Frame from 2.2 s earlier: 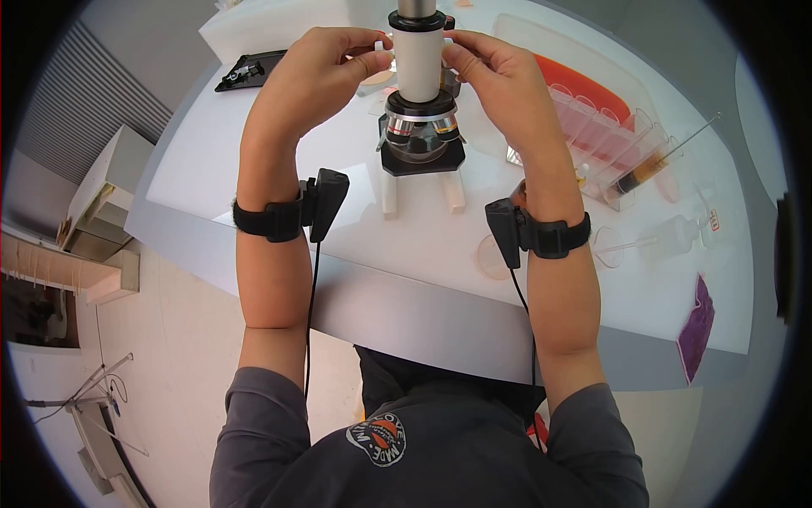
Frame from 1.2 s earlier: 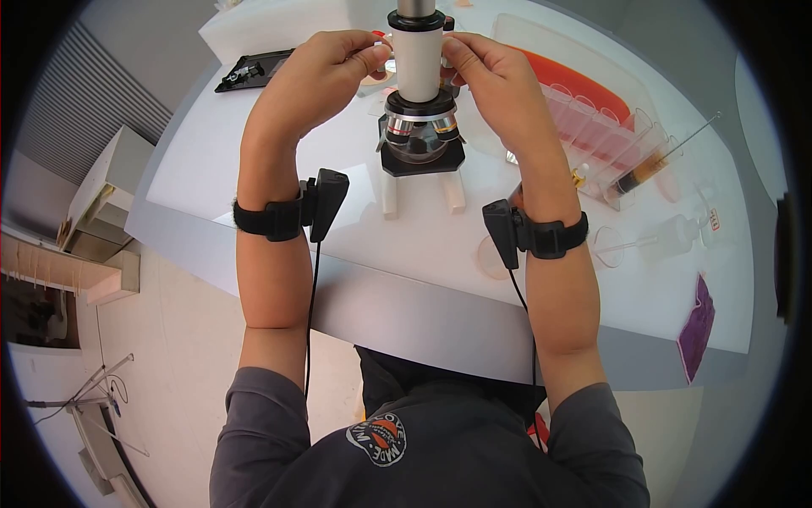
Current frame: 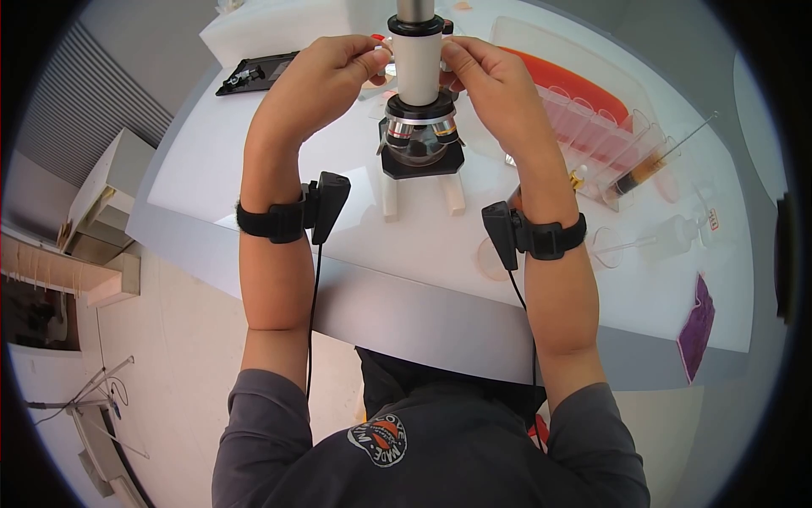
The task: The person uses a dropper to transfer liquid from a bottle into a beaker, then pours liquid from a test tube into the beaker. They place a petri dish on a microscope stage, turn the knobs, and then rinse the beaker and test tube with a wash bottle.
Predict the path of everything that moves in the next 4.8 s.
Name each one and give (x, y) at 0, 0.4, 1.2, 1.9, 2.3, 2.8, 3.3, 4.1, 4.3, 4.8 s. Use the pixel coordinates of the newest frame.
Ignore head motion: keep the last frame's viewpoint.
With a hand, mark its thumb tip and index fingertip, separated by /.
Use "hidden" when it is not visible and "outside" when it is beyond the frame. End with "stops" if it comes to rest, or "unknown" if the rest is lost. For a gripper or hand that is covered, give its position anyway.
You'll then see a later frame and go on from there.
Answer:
clear petri dish with pink spot: (419, 149) (419, 149) (419, 149) (422, 145) (421, 146) (422, 163) (428, 221) (397, 248) stops
right hand: (445, 48)/(434, 50) (444, 48)/(433, 51) (488, 96)/(474, 71) (435, 172)/(443, 121) (431, 176)/(435, 127) (433, 200)/(442, 144) (432, 261)/(438, 191) (411, 281)/(414, 228) (412, 278)/(414, 227) (420, 292)/(418, 245)

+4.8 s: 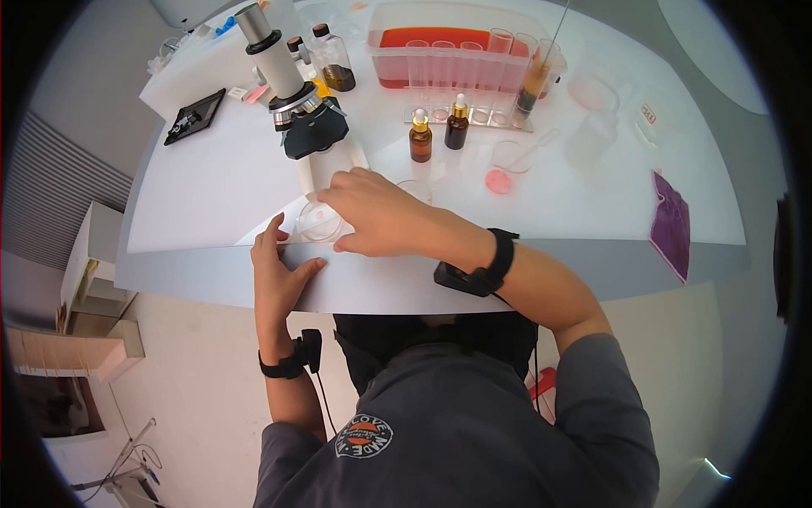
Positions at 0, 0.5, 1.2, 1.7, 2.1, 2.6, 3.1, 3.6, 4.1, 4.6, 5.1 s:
small clear beaker: (505, 168) (505, 168) (509, 160) (512, 160) (494, 102) outside (421, 5) (406, 8) outside (527, 167) (498, 159)
clear plastic pipette: (527, 152) (527, 152) (537, 149) (558, 152) (603, 135) (554, 146) (542, 155) (539, 158) (553, 158) (566, 180) (498, 147)
left hand: (317, 265)/(282, 216) (318, 264)/(283, 230) (507, 191)/(495, 144) (512, 185)/(501, 144) (504, 132)/(482, 90) outside (412, 2)/(414, 1) (392, 3)/(398, 0) outside (526, 196)/(518, 151) (501, 184)/(489, 146)
right hand: (340, 244)/(328, 206) (495, 237)/(491, 229) (540, 144)/(540, 138) (573, 144)/(574, 130) (656, 131)/(644, 118) (597, 132)/(590, 126) (590, 129)/(581, 125) (588, 130)/(580, 126) (611, 132)/(604, 126) (604, 146)/(603, 133) (618, 148)/(633, 133)

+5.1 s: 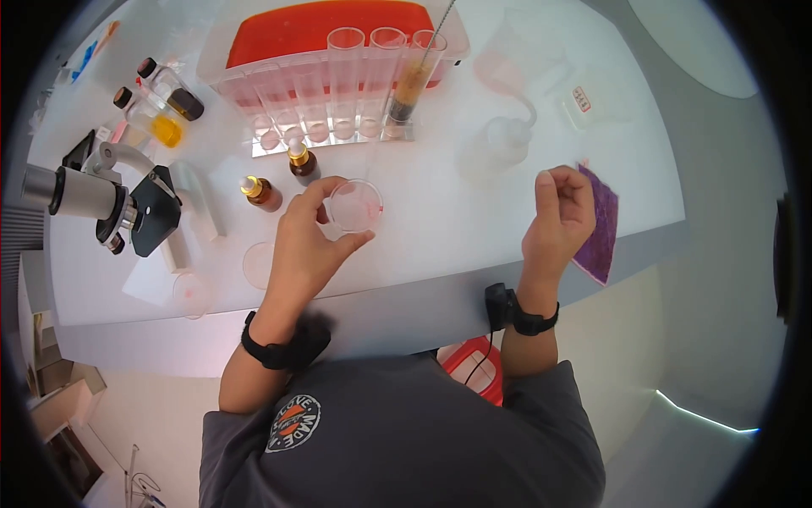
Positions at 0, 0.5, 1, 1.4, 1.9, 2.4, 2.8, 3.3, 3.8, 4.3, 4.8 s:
small clear beaker: (354, 207) (351, 202) (349, 205) (350, 204) (349, 205) (359, 214) (369, 224) (361, 225) (358, 220) (288, 210) outside
clear plastic pipette: (370, 165) (370, 165) (370, 165) (370, 165) (370, 165) (370, 165) (370, 165) (412, 215) (476, 203) (470, 170) (432, 187)
translucent wash bottle: (497, 146) (500, 158) (448, 215) (444, 216) (447, 212) (491, 174) (502, 162) stops
left hand: (360, 235)/(344, 188) (363, 233)/(340, 185) (361, 233)/(337, 183) (362, 234)/(336, 182) (362, 234)/(336, 183) (366, 241)/(350, 186) (370, 244)/(362, 192) (358, 238)/(349, 188) (366, 242)/(345, 189) (330, 242)/(284, 161) (248, 27)/outside
right hand: (524, 180)/(551, 154) (474, 177)/(496, 137) (443, 241)/(448, 189) (442, 234)/(448, 189) (444, 232)/(449, 183) (478, 199)/(495, 154) (440, 243)/(449, 197) (401, 242)/(408, 231) (512, 229)/(525, 205) (543, 188)/(534, 171) (498, 196)/(492, 182)

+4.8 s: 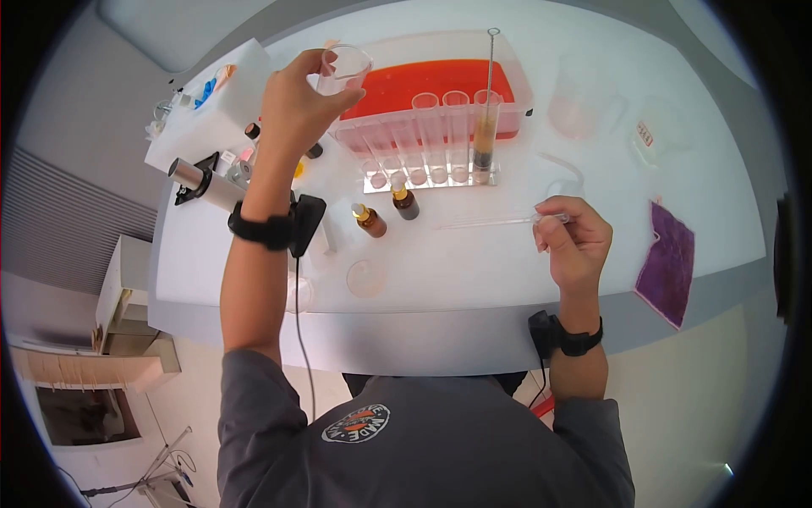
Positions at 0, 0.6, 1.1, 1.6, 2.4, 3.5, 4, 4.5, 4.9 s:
small clear beaker: (343, 71) (367, 64) (354, 58) (388, 116) (454, 248) (455, 244) (455, 244) (461, 240) (464, 242)
clear plastic pipette: (505, 222) (497, 222) (501, 217) (527, 212) (495, 238) (482, 239) stops
left hand: (353, 93)/(334, 62) (353, 62)/(365, 54) (336, 56)/(351, 41) (340, 28)/(316, 15) (459, 273)/(447, 232) (435, 289)/(424, 225) (366, 249)/(351, 221) (352, 224)/(343, 198) (360, 220)/(353, 199)
right hand: (542, 218)/(538, 208) (526, 221)/(526, 210) (526, 217)/(527, 204) (551, 220)/(552, 203) (516, 234)/(516, 221) (519, 253)/(532, 212) (479, 286)/(485, 228) (468, 272)/(461, 224) (488, 272)/(476, 219)

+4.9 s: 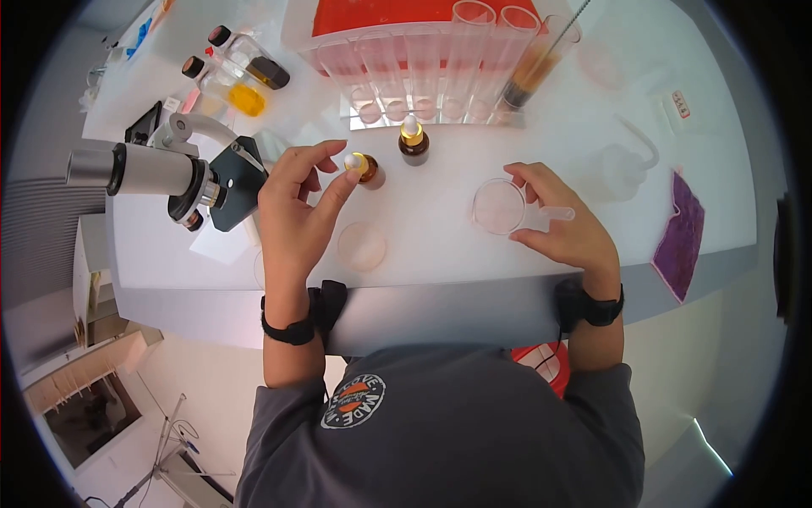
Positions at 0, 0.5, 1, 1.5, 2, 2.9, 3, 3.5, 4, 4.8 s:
gold-collared dropper with white bulb: (357, 163) (357, 163) (353, 166) (349, 163) (328, 156) (305, 153) (306, 142) (294, 29) (311, 25) (318, 27)
left hand: (356, 176)/(344, 146) (354, 166)/(346, 152) (354, 167)/(340, 156) (340, 158)/(326, 157) (317, 150)/(305, 150) (291, 147)/(283, 150) (287, 137)/(277, 140) (271, 19)/(264, 29) (292, 15)/(284, 26) (298, 18)/(288, 27)
right hand: (518, 239)/(510, 174) (520, 231)/(511, 178) stops

